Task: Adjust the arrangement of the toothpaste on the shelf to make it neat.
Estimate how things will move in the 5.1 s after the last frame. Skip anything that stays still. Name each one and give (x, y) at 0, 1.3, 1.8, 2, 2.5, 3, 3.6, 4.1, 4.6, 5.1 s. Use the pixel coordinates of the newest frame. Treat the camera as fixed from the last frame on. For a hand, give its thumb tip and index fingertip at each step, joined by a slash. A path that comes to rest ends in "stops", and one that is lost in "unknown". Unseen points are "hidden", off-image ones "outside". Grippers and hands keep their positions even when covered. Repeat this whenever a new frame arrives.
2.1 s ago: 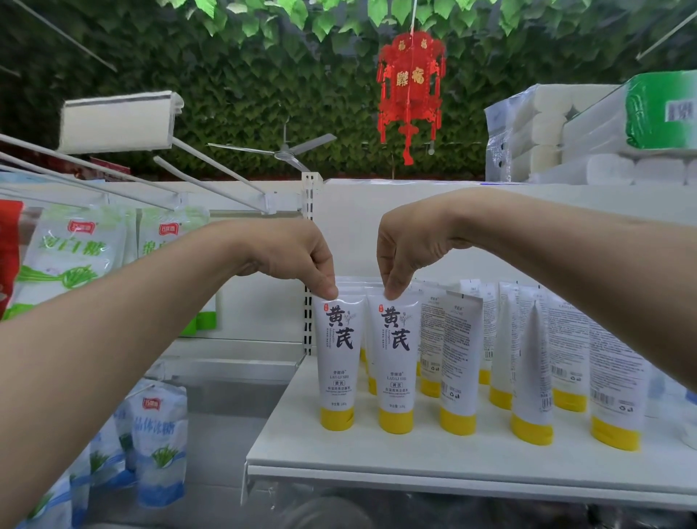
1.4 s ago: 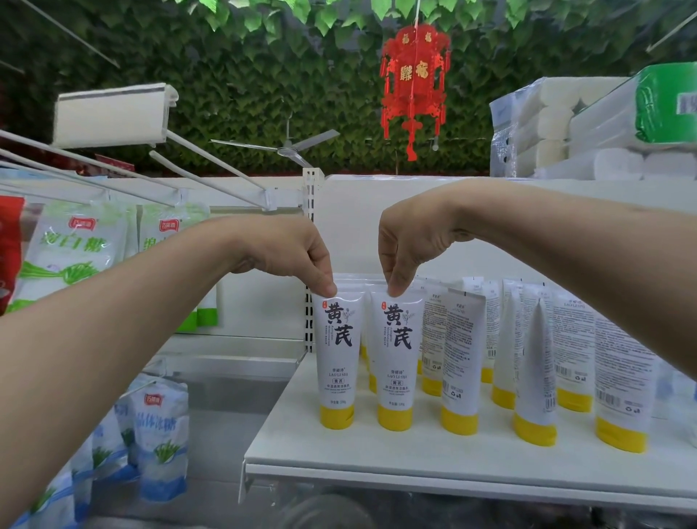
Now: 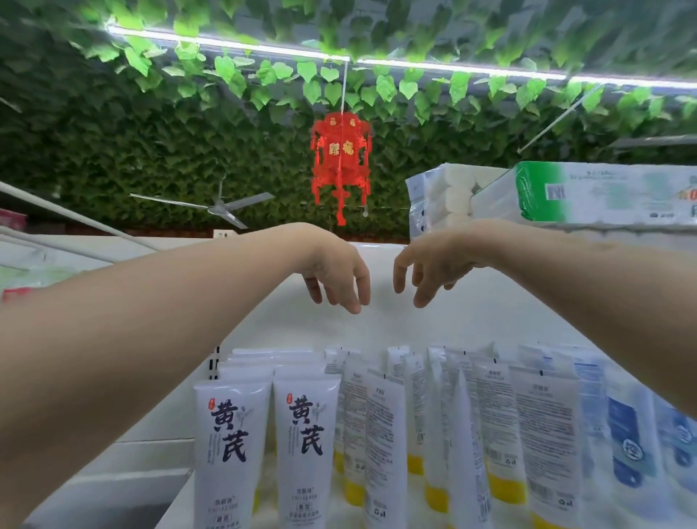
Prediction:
left hand: (360, 308)/(365, 300) (377, 325)/(357, 347) (377, 329)/(364, 349) (376, 331)/(364, 350) (359, 352)/(347, 346) (353, 343)/(346, 334) (352, 348)/(348, 334) (353, 349)/(346, 336) (353, 348)/(348, 334) (360, 348)/(348, 336)
right hand: (414, 305)/(396, 289) (383, 328)/(395, 346) (391, 338)/(394, 337) (397, 343)/(397, 339) (402, 356)/(398, 340) (390, 351)/(387, 333) (387, 352)/(387, 332) (385, 351)/(386, 332) (383, 351)/(381, 330) (379, 351)/(382, 332)

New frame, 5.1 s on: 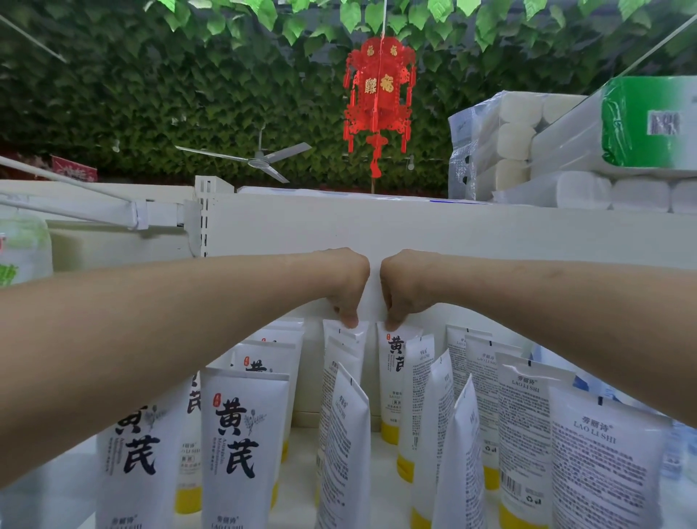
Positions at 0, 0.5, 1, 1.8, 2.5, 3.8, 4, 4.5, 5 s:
white tube with yellow cap: hidden (344, 367) (348, 385) (359, 399) (356, 402) (360, 403) (363, 406) (363, 406) hidden
left hand: (359, 323)/(347, 308) (370, 327)/(334, 327) (354, 336)/(335, 327) (355, 328)/(349, 314) (351, 332)/(346, 316) (353, 338)/(343, 323) (370, 326)/(346, 312) (361, 343)/(321, 346) (362, 349)/(346, 329)
right hand: (381, 328)/(390, 305) (401, 329)/(431, 332) (406, 342)/(426, 343) (407, 339)/(404, 327) (406, 338)/(404, 325) (398, 340)/(403, 315) (393, 326)/(409, 314) (405, 356)/(448, 358) (426, 364)/(432, 339)

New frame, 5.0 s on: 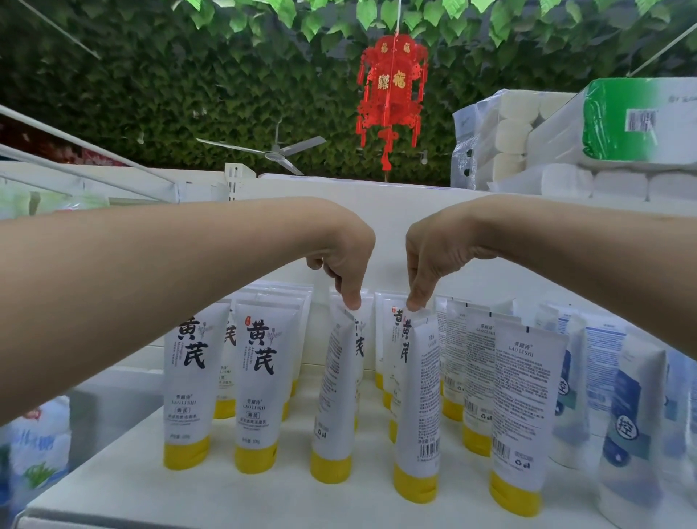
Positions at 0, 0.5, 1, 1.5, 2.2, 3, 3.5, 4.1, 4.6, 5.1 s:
white tube with yellow cap: (419, 406) (419, 406) (419, 406) (419, 406) (419, 406) (422, 409) (428, 404) (429, 397) (429, 395) (421, 394)
left hand: (358, 302)/(346, 288) (354, 307)/(354, 299) (355, 302)/(352, 296) (355, 307)/(353, 298) (355, 309)/(353, 299) (369, 316)/(330, 312) (362, 316)/(348, 303) (357, 320)/(354, 312) stops
right hand: (407, 311)/(415, 297) (409, 313)/(407, 304) (409, 317)/(412, 305) (407, 315)/(410, 304) (404, 315)/(409, 304) (399, 322)/(442, 327) (421, 333)/(421, 318) (418, 330)/(416, 316) (422, 329)/(420, 321) (414, 327)/(413, 314)

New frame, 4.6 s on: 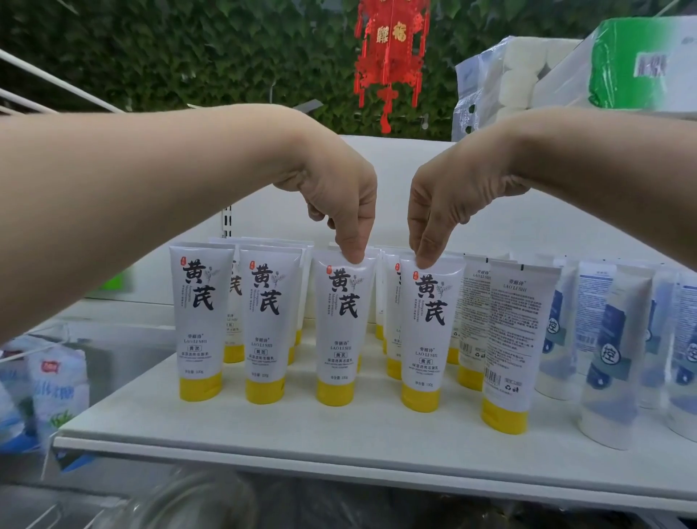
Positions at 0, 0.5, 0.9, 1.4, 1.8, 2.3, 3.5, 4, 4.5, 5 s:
white tube with yellow cap: hidden hidden hidden hidden hidden hidden (457, 269) (457, 268) (455, 285) (452, 285)
left hand: (359, 261)/(352, 254) (360, 260)/(352, 253) (369, 259)/(360, 250) (401, 209)/(400, 201) (437, 210)/(437, 201) (488, 205)/(466, 214) (497, 223)/(461, 256) (472, 251)/(449, 252) (456, 255)/(446, 246) (452, 253)/(440, 244)
right hand: (420, 270)/(419, 264) (412, 269)/(412, 258) (415, 270)/(414, 262) (449, 206)/(429, 187) (515, 217)/(495, 196) (549, 215)/(534, 205) (503, 233)/(508, 253) (505, 253)/(510, 247) (500, 255)/(496, 237) (497, 254)/(495, 236)

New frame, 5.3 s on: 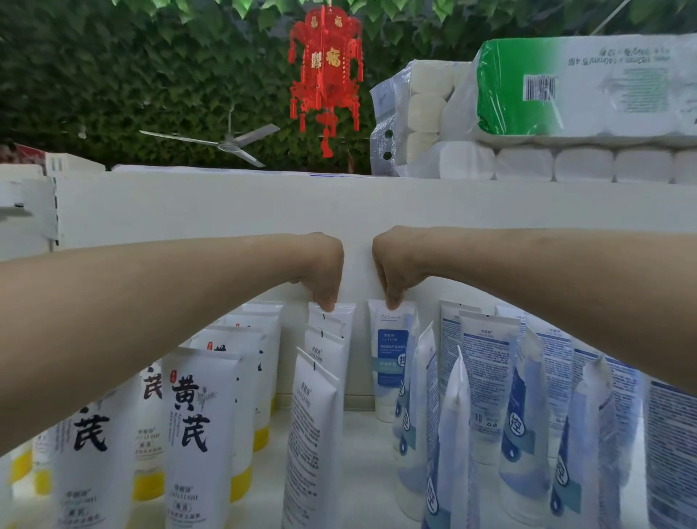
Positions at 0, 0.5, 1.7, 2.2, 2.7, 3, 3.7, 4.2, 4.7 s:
white tube with yellow cap: (334, 347) (339, 353) (341, 354) (348, 354) (348, 354) hidden hidden hidden hidden
white tube with yellow cap: hidden hidden hidden (332, 347) (336, 359) (344, 378) (346, 383) stops
white and blue tube: (391, 359) (388, 359) (388, 361) (375, 374) stops
white and blue tube: hidden hidden hidden (404, 397) (406, 391) (398, 378) (401, 383) stops
left hand: (332, 308)/(326, 292) (333, 308)/(328, 294) (336, 310)/(330, 292) (354, 300)/(317, 303) (341, 318)/(315, 317) (345, 321)/(330, 305) (343, 322)/(343, 311) (346, 327)/(344, 315) (341, 325)/(337, 311)
right hand: (382, 305)/(384, 277) (383, 307)/(388, 285) (381, 310)/(384, 291) (371, 295)/(403, 293) (395, 323)/(419, 319) (406, 319)/(405, 297) (408, 313)/(404, 299) (401, 320)/(400, 308) (402, 319)/(402, 309)

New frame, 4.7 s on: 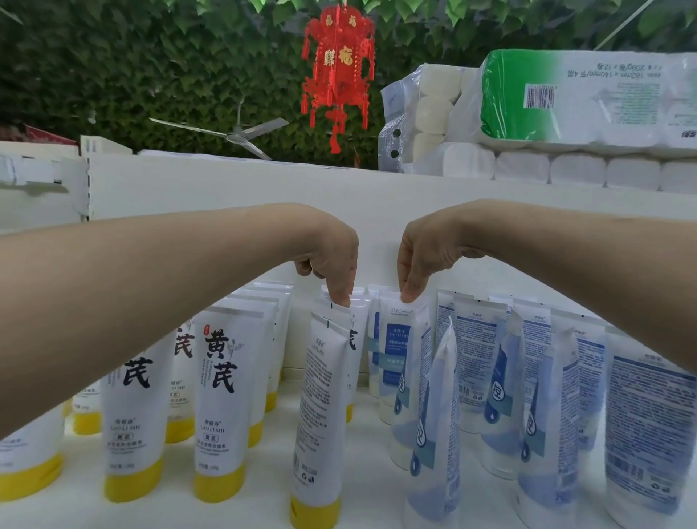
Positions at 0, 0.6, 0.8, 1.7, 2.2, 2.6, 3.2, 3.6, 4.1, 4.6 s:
left hand: (347, 304)/(343, 291) (351, 296)/(342, 285) (358, 280)/(335, 274) (351, 306)/(330, 298) (351, 309)/(353, 297) stops
right hand: (402, 300)/(402, 292) (394, 300)/(399, 289) (387, 283)/(408, 283) (409, 312)/(420, 303) (409, 314)/(412, 303) (409, 314)/(411, 308) (410, 310)/(411, 302) (404, 314)/(409, 303) (413, 313)/(413, 304) (410, 313)/(414, 305)

